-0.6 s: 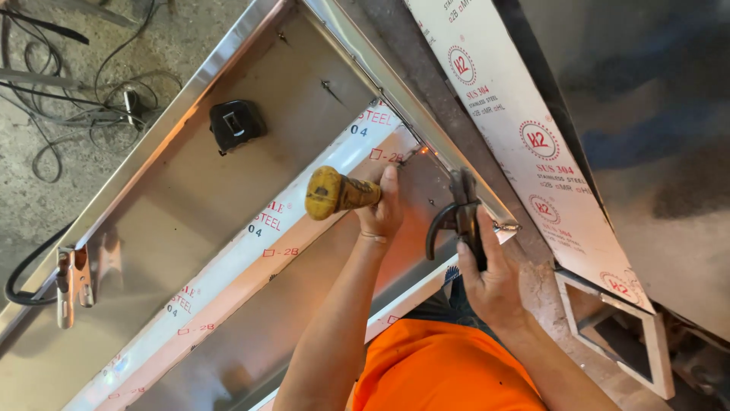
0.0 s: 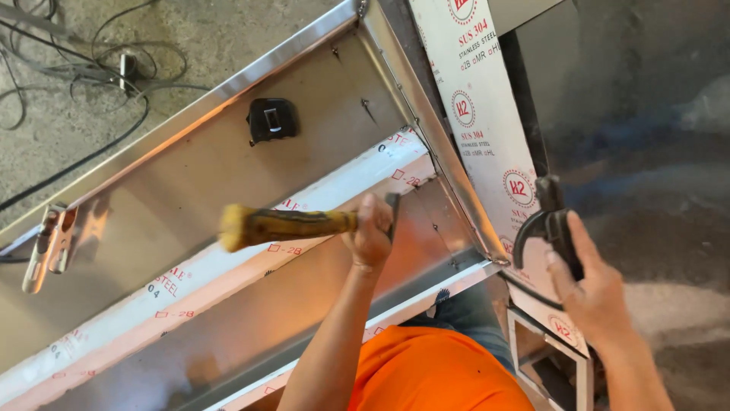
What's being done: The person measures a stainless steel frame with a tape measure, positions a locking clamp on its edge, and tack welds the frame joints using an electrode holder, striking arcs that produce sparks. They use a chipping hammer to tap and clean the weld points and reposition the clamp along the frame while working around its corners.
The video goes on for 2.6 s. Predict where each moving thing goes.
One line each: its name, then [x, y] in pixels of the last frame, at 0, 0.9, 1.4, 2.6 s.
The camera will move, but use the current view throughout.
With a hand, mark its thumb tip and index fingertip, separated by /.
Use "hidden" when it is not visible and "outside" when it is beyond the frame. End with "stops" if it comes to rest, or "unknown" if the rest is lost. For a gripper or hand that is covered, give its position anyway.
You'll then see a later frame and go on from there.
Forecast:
yellow-handled hammer: [314, 224] [285, 151] [305, 131] [309, 131]
black electrode holder: [557, 228] [477, 106] [405, 81] [391, 88]
left hand: [369, 196]/[373, 221] [325, 129]/[349, 158] [331, 120]/[354, 142] [331, 117]/[356, 136]
right hand: [552, 261]/[575, 216] [509, 126]/[479, 88] [440, 75]/[403, 64] [415, 77]/[382, 77]

